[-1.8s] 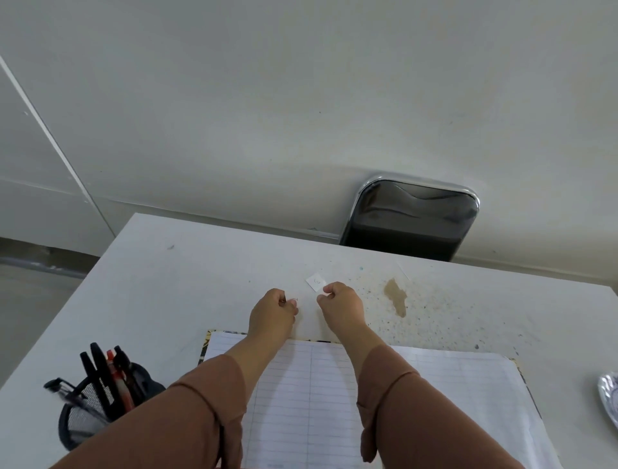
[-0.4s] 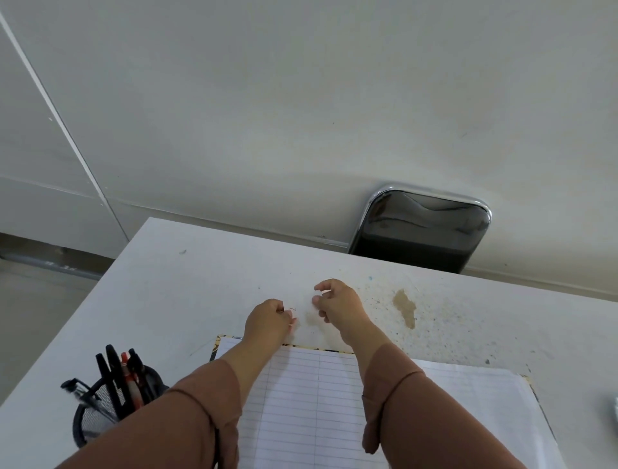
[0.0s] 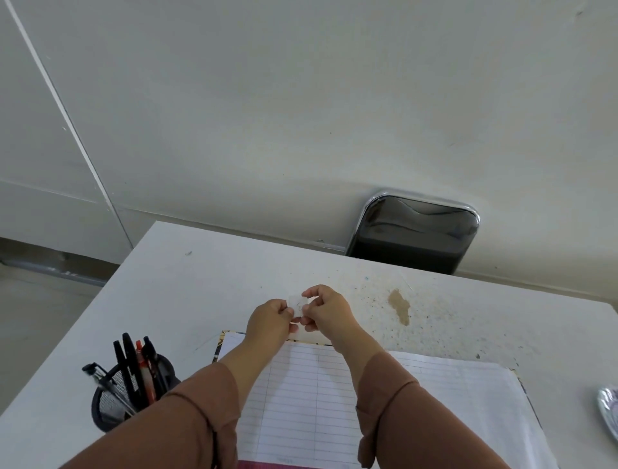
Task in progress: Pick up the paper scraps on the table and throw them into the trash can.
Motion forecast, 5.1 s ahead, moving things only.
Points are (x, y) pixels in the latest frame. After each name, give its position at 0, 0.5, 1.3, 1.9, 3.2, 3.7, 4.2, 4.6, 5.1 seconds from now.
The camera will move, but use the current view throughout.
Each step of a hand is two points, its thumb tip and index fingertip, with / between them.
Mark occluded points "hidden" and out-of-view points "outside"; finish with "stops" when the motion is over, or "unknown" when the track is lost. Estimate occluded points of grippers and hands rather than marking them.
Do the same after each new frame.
white paper scrap: (297, 306) (276, 312) (269, 311) hidden (344, 415) outside outside outside outside
white paper scrap: hidden (292, 310) (288, 311) (290, 310) (352, 412) hidden hidden hidden hidden
left hand: (285, 309)/(293, 314) (265, 315)/(271, 322) (258, 315)/(263, 321) (260, 315)/(263, 320) (338, 417)/(346, 423) outside outside outside outside
right hand: (308, 308)/(302, 298) (303, 309)/(306, 299) (300, 312)/(298, 303) (298, 309)/(301, 312) (352, 412)/(359, 418) outside outside outside outside

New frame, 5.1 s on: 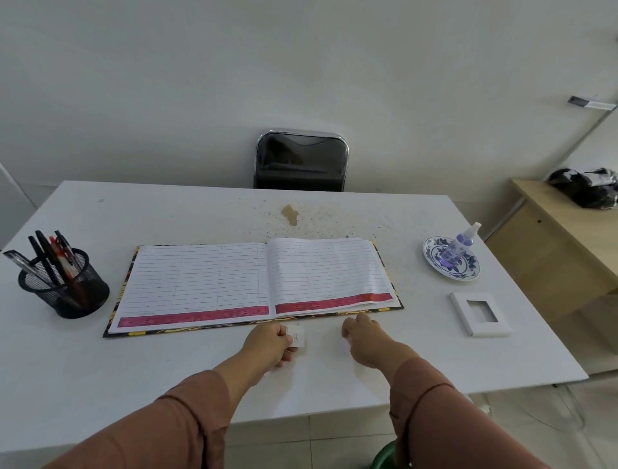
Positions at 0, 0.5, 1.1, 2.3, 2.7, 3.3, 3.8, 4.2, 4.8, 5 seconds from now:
white paper scrap: (296, 337) (294, 335) (291, 331) (277, 321) (253, 325) (244, 321) stops
white paper scrap: (343, 340) (339, 339) (336, 336) (281, 317) hidden hidden hidden hidden hidden hidden
left hand: (286, 339)/(293, 338) (284, 336)/(291, 336) (283, 332)/(287, 330) (270, 321)/(278, 322) (244, 326)/(248, 332) (234, 320)/(237, 321) (237, 321)/(240, 325) stops
right hand: (357, 340)/(344, 329) (343, 346)/(342, 326) (339, 346)/(333, 324) (290, 312)/(292, 315) (262, 322)/(268, 314) (267, 376)/(261, 354) (268, 376)/(260, 350) (268, 375)/(257, 348) (267, 371)/(265, 346) (267, 369)/(269, 339)

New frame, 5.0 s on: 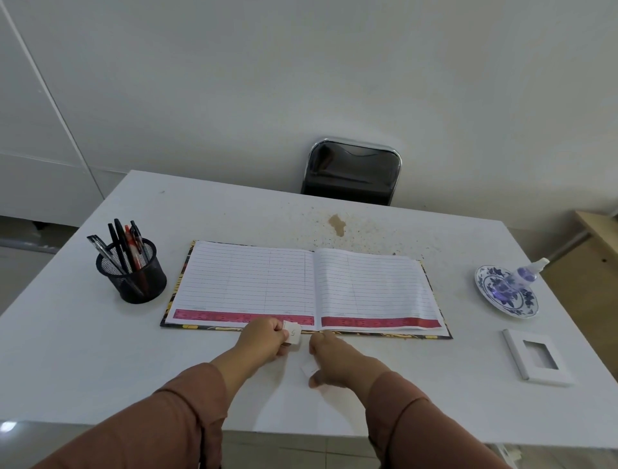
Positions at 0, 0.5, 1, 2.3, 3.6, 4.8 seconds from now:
white paper scrap: (292, 333) (292, 332) (292, 331) (286, 332) (324, 391) outside
white paper scrap: (310, 368) (310, 366) (315, 360) (311, 352) (327, 388) hidden
left hand: (283, 330)/(286, 336) (282, 331)/(286, 337) (283, 329)/(287, 335) (276, 330)/(279, 338) (318, 390)/(320, 393) outside
right hand: (309, 382)/(311, 350) (307, 376)/(315, 360) (309, 370)/(314, 345) (316, 350)/(306, 339) (328, 389)/(324, 380) outside

